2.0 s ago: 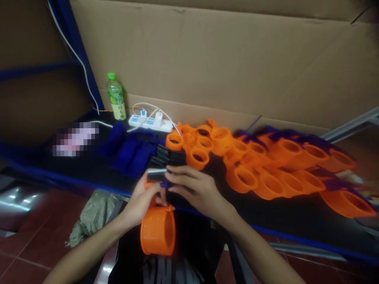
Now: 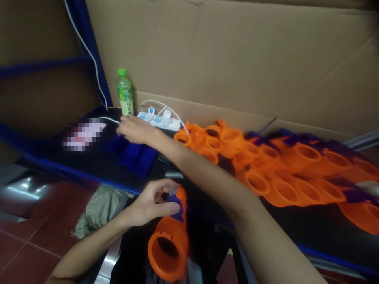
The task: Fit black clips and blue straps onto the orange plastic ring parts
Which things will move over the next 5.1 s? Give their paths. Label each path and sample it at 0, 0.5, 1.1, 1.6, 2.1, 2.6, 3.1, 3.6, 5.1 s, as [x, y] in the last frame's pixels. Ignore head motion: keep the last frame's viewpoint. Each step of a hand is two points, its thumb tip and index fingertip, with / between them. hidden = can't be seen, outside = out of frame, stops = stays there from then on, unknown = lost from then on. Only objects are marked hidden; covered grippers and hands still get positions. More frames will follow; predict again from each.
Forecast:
orange plastic ring part: [169, 242] [171, 220] [182, 195] [185, 190] [187, 195] [176, 197] [182, 213] [184, 217] hidden
small blue side piece: [175, 205] [168, 186] [157, 170] [159, 170] [160, 174] [170, 212] hidden hidden hidden
blue plastic strap: [135, 118] [145, 104] [186, 163] [189, 168] [185, 176] [196, 210] [196, 218] [197, 222] hidden
left hand: [180, 206]/[181, 194] [169, 183]/[171, 174] [163, 169]/[162, 164] [164, 169]/[160, 162] [168, 176]/[162, 164] [190, 227]/[179, 179] [190, 247]/[184, 190] [188, 251]/[190, 194] [190, 203]/[197, 194]
right hand: [127, 130]/[122, 134] [147, 114]/[153, 112] [197, 177]/[195, 147] [196, 177]/[194, 165] [192, 187]/[189, 173] [189, 196]/[185, 187] [194, 206]/[193, 197] [195, 205]/[195, 204] unknown

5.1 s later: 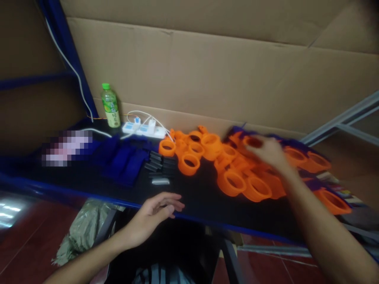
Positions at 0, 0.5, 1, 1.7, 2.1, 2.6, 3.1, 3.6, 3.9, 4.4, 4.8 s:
orange plastic ring part: hidden hidden hidden [228, 141] [231, 122] [157, 209] [150, 209] [150, 208] [160, 190] [208, 183] [210, 185]
left hand: [173, 206]/[181, 196] [174, 207]/[183, 208] [175, 209]/[183, 211] [177, 212]/[185, 214] [177, 212]/[185, 215] [148, 180]/[160, 172] [151, 179]/[159, 175] [150, 176]/[155, 172] [150, 169]/[152, 157] [89, 138]/[77, 133] [93, 141]/[86, 138]

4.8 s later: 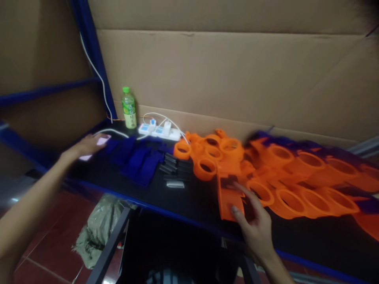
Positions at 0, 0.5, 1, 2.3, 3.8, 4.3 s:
orange plastic ring part: [230, 193] [229, 194] [228, 194] [167, 215] [162, 216] [162, 216]
serrated metal blade: [175, 185] [175, 185] [175, 185] hidden [164, 171] [163, 171]
left hand: [112, 141]/[106, 138] [108, 144]/[107, 137] [107, 143]/[106, 137] [169, 185]/[169, 178] [162, 179]/[166, 177] [162, 180]/[165, 177]
right hand: [231, 201]/[234, 182] [230, 201]/[233, 183] [230, 201]/[232, 183] [182, 187]/[179, 188] [189, 182]/[183, 174] [191, 187]/[190, 188]

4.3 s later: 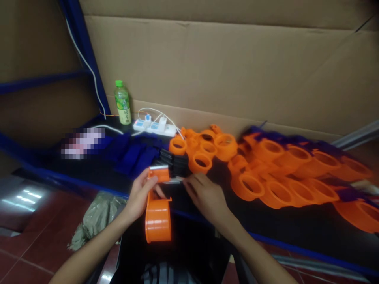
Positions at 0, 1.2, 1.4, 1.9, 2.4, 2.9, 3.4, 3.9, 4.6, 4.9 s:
orange plastic ring part: [158, 211] [159, 210] [166, 207] [168, 212] [160, 214] [150, 211] [153, 210] [158, 206] [153, 215] [153, 217]
black roller clip: hidden hidden [182, 166] [163, 172] [159, 172] [155, 170] [155, 171] [151, 167] [158, 172] [159, 174]
small blue side piece: hidden hidden hidden hidden hidden hidden hidden [167, 167] [167, 180] [168, 180]
left hand: [158, 175]/[161, 173] [157, 174]/[160, 170] [160, 174]/[162, 170] [165, 178]/[164, 175] [160, 175]/[161, 174] [148, 165]/[164, 182] [148, 166]/[163, 181] [154, 170]/[155, 166] [161, 177]/[161, 172] [163, 182]/[162, 173]
right hand: [186, 182]/[185, 183] [174, 171]/[172, 170] [184, 168]/[184, 163] [173, 177]/[174, 176] [172, 184]/[165, 177] [158, 145]/[156, 140] [157, 141]/[156, 135] [165, 171]/[163, 158] [169, 188]/[167, 172] [169, 190]/[169, 174]

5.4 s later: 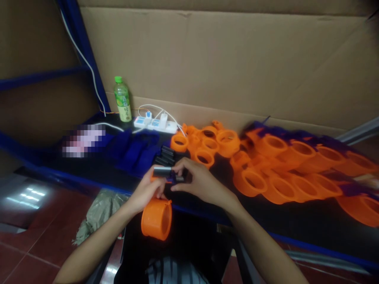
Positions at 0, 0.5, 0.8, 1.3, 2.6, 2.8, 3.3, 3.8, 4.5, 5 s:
orange plastic ring part: [157, 214] [157, 214] [156, 216] [157, 216] [161, 221] [161, 221] [161, 227] [163, 222] [158, 225] [156, 223]
black roller clip: [162, 171] [162, 172] [163, 173] [163, 173] [166, 176] [168, 178] [171, 182] [173, 181] hidden hidden
small blue side piece: [172, 177] [173, 177] [171, 179] [172, 180] [175, 183] [177, 183] [177, 193] [182, 193] [165, 189] [160, 186]
left hand: [166, 179]/[166, 172] [166, 179]/[166, 172] [167, 176]/[167, 172] [167, 183]/[166, 174] [169, 183]/[169, 172] [171, 184]/[171, 175] [175, 190]/[173, 179] [178, 189]/[179, 173] [170, 190]/[172, 180] [164, 186]/[169, 177]
right hand: [173, 188]/[176, 175] [173, 186]/[176, 174] [173, 189]/[176, 176] [175, 188]/[176, 176] [176, 191]/[175, 173] [181, 185]/[177, 173] [181, 185]/[181, 183] [183, 180]/[184, 180] [150, 157]/[159, 162] [152, 157]/[156, 157]

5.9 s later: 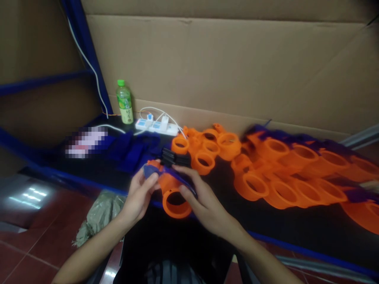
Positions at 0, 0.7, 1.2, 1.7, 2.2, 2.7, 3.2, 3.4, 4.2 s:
orange plastic ring part: [174, 196] [176, 201] [170, 197] [170, 215] [170, 198] [213, 167] [201, 168] [195, 177] [192, 185]
serrated metal blade: hidden hidden [154, 189] [157, 212] [155, 194] [159, 185] [172, 170] [177, 177] hidden
small blue side piece: [150, 171] [154, 177] [161, 205] [161, 207] [162, 210] [200, 143] [201, 149] [195, 154] [181, 151]
blue plastic strap: [179, 178] [174, 177] [188, 204] [190, 221] [187, 206] [218, 152] [209, 157] [197, 165] [193, 165]
left hand: [156, 172]/[157, 162] [161, 178]/[160, 164] [177, 211]/[170, 176] [179, 255]/[180, 196] [177, 212]/[171, 178] [172, 191]/[166, 164] [172, 159]/[169, 152] [176, 155]/[180, 153] [182, 160]/[184, 159]
right hand: [182, 186]/[175, 171] [183, 192]/[172, 173] [182, 190]/[181, 182] [186, 206]/[188, 200] [188, 197]/[183, 187] [215, 179]/[225, 145] [204, 180]/[214, 153] [203, 185]/[206, 159] [207, 163]/[200, 155]

